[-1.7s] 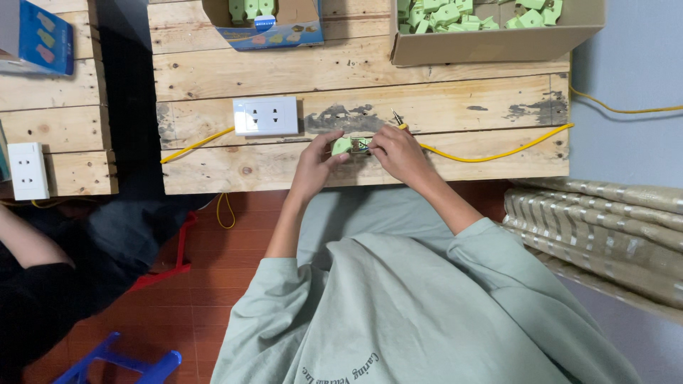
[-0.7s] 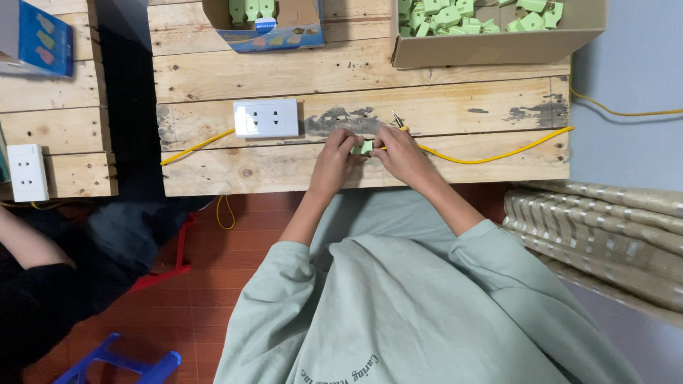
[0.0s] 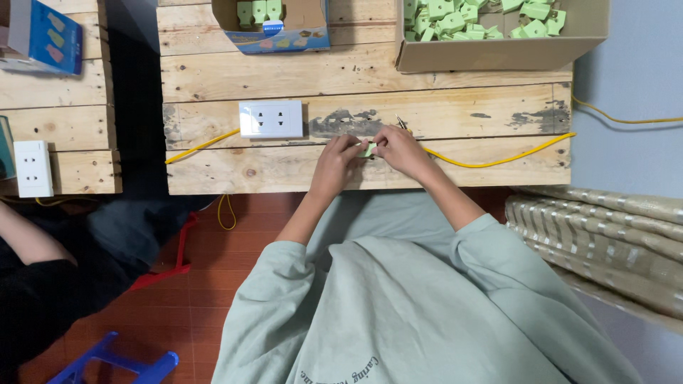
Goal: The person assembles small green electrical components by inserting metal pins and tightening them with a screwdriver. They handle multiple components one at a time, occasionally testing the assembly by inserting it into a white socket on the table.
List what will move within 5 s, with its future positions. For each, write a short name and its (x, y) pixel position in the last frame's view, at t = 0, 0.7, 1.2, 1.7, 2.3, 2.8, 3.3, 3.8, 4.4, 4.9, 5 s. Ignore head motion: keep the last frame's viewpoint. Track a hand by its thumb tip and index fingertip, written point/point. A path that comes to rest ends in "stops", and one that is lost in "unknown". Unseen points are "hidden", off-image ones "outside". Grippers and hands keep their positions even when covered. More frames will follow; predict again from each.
green electrical plug: (367, 149) (363, 153) (376, 156) (383, 158) (351, 159) (343, 152) (348, 151) (368, 160) (381, 179) (387, 177) (387, 176)
yellow plug cable: (486, 165) (485, 164) (484, 154) (487, 169) (470, 156) (465, 147) (468, 147) (478, 127) (485, 134) stops
left hand: (364, 158)/(368, 145) (367, 163)/(354, 148) (375, 163)/(372, 148) (378, 160)/(379, 149) (342, 158)/(344, 156) (334, 152)/(333, 153) (341, 154)/(335, 146) (363, 170)/(370, 168) (379, 191)/(380, 195) stops
right hand: (375, 151)/(376, 142) (373, 155)/(374, 147) (386, 163)/(385, 153) (394, 168)/(397, 159) (371, 96)/(372, 90) (353, 68)/(357, 66) (358, 72)/(361, 70) (370, 152)/(368, 149) (382, 182)/(381, 177) (384, 180)/(375, 169) (386, 183)/(377, 171)

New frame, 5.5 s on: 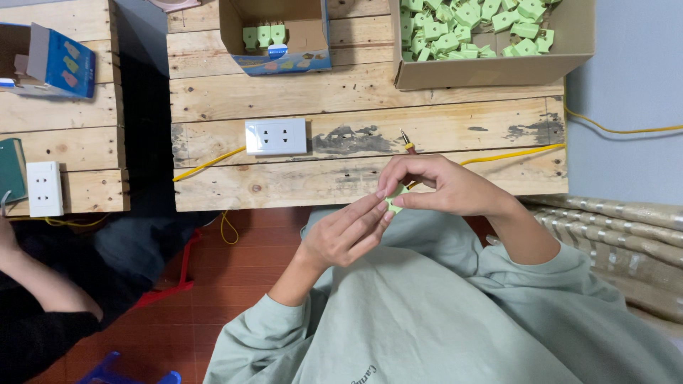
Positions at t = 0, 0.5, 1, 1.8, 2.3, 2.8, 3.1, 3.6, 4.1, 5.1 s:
green electrical plug: (394, 199) (390, 201) (385, 197) (348, 176) (347, 172) (353, 168) (358, 170) (368, 168) (363, 172) (362, 168)
yellow plug cable: (486, 159) (485, 162) (487, 173) (470, 164) (469, 162) (466, 165) (470, 171) (474, 172) (473, 171) (482, 166)
red and yellow screwdriver: (410, 147) (410, 147) (410, 147) (410, 147) (410, 147) (410, 147) (410, 147) (410, 147) (410, 147) (399, 166)
left hand: (390, 214)/(393, 217) (379, 215)/(384, 216) (381, 209)/(373, 193) (343, 179)/(340, 171) (342, 176)/(338, 169) (353, 173)/(346, 162) (357, 172)/(354, 164) (364, 174)/(359, 165) (364, 175)/(359, 167) (356, 173)/(351, 166)
right hand: (392, 204)/(383, 195) (403, 206)/(388, 191) (400, 200)/(392, 188) (355, 94)/(354, 86) (350, 86)/(356, 89) (359, 168)/(359, 166) (362, 170)/(363, 166) (369, 175)/(367, 162) (370, 171)/(371, 168) (403, 173)/(393, 162)

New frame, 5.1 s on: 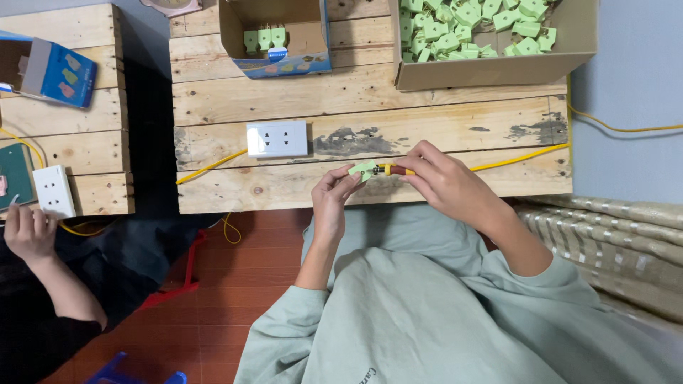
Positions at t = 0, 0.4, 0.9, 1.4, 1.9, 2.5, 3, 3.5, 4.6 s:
green electrical plug: (364, 170) (366, 169) (365, 159) (374, 149) (374, 152) (375, 153) (377, 155) (374, 156) (380, 160)
red and yellow screwdriver: (396, 170) (386, 173) (388, 154) (393, 153) (398, 151) (394, 160) (398, 151) (390, 159) (399, 163)
left hand: (358, 174)/(353, 167) (361, 173)/(355, 166) (369, 162)/(363, 155) (371, 151)/(364, 144) (373, 153)/(366, 145) (374, 155)/(368, 148) (374, 157)/(368, 150) (372, 158)/(366, 151) (379, 161)/(373, 154)
right hand: (405, 175)/(394, 163) (396, 179)/(399, 177) (371, 160)/(370, 152) (385, 146)/(383, 134) (389, 137)/(388, 112) (385, 141)/(384, 130) (387, 150)/(375, 127) (395, 155)/(376, 137) (386, 145)/(397, 142)

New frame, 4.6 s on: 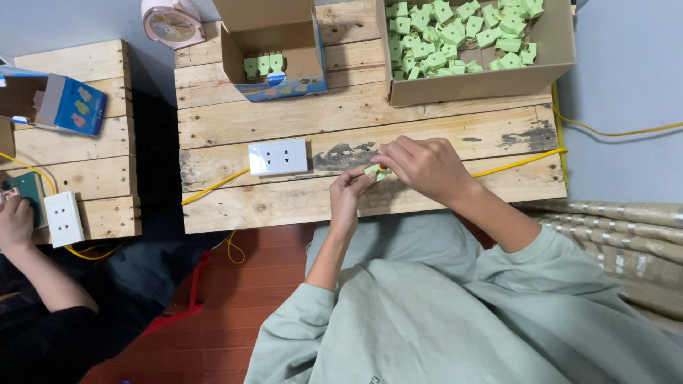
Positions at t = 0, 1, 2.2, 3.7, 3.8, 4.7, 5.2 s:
green electrical plug: (376, 172) (380, 174) (377, 175) (370, 175) (370, 174) (361, 175) (360, 184)
yellow plug cable: (486, 174) (483, 175) (485, 173) (474, 171) (473, 170) (475, 170) (469, 176)
red and yellow screwdriver: (383, 166) hidden (398, 169) (402, 179) (401, 185) (420, 166) (395, 137)
left hand: (375, 173)/(368, 166) (377, 176)/(373, 169) (377, 179)/(370, 169) (367, 178)/(361, 171) (367, 177)/(360, 170) (357, 176)/(352, 168) (354, 184)/(352, 175)
right hand: (378, 156)/(389, 153) (372, 162)/(360, 142) (379, 156)/(414, 162) (394, 183)/(401, 159) (398, 193)/(404, 178) (421, 164)/(425, 162) (400, 147)/(400, 135)

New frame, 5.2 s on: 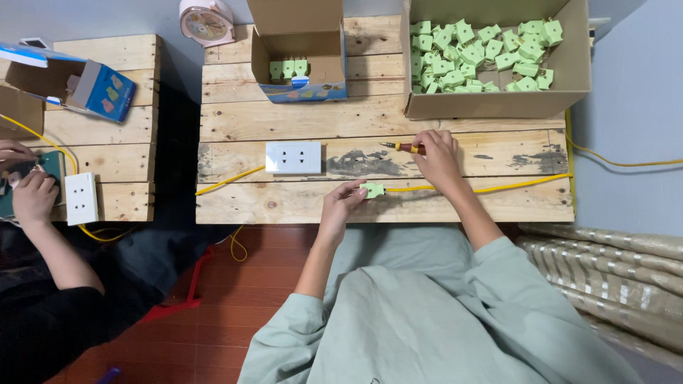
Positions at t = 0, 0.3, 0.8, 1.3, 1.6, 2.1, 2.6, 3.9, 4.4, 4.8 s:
green electrical plug: (372, 190) (366, 184) (332, 164) (299, 148) stops
yellow plug cable: (480, 191) (475, 185) (451, 166) (432, 156) (427, 164) (426, 170) (428, 170) (430, 159) (433, 169) (429, 165)
left hand: (366, 189)/(364, 181) (357, 183)/(358, 174) (320, 177)/(319, 173) (297, 175)/(282, 138) (299, 176)/(292, 141) stops
right hand: (414, 158)/(415, 146) (395, 219)/(393, 199) (329, 174)/(332, 155) (300, 160)/(296, 145) (300, 164)/(297, 149) (296, 171)/(296, 140) (297, 167)/(291, 143) (298, 165)/(297, 148) (298, 167)/(299, 151) (300, 166)/(299, 144)

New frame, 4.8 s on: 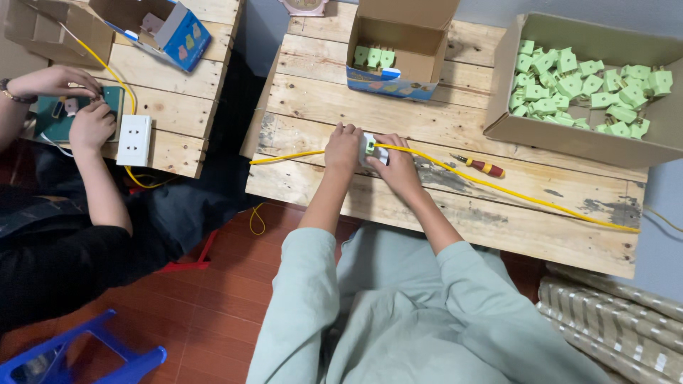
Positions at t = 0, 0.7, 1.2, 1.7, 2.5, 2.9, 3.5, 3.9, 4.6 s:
green electrical plug: (369, 146) (381, 141) (429, 164) (462, 190) (434, 184) (428, 172) stops
yellow plug cable: (505, 191) (508, 202) (534, 214) (567, 219) (558, 223) (548, 215) stops
red and yellow screwdriver: (480, 166) (480, 166) (480, 166) (480, 166) (491, 169) (472, 172) (470, 178) (461, 180) (454, 175)
left hand: (357, 165)/(361, 131) (357, 158)/(361, 135) (351, 164)/(358, 132) (398, 167)/(390, 124) (426, 184)/(429, 185) (422, 170)/(421, 172) stops
right hand: (368, 161)/(373, 138) (366, 150)/(380, 141) (423, 168)/(425, 163) (474, 190)/(461, 178) (504, 180)/(518, 168) (482, 177)/(495, 171) (466, 181)/(473, 172) (460, 182)/(466, 175) (447, 180)/(451, 168)

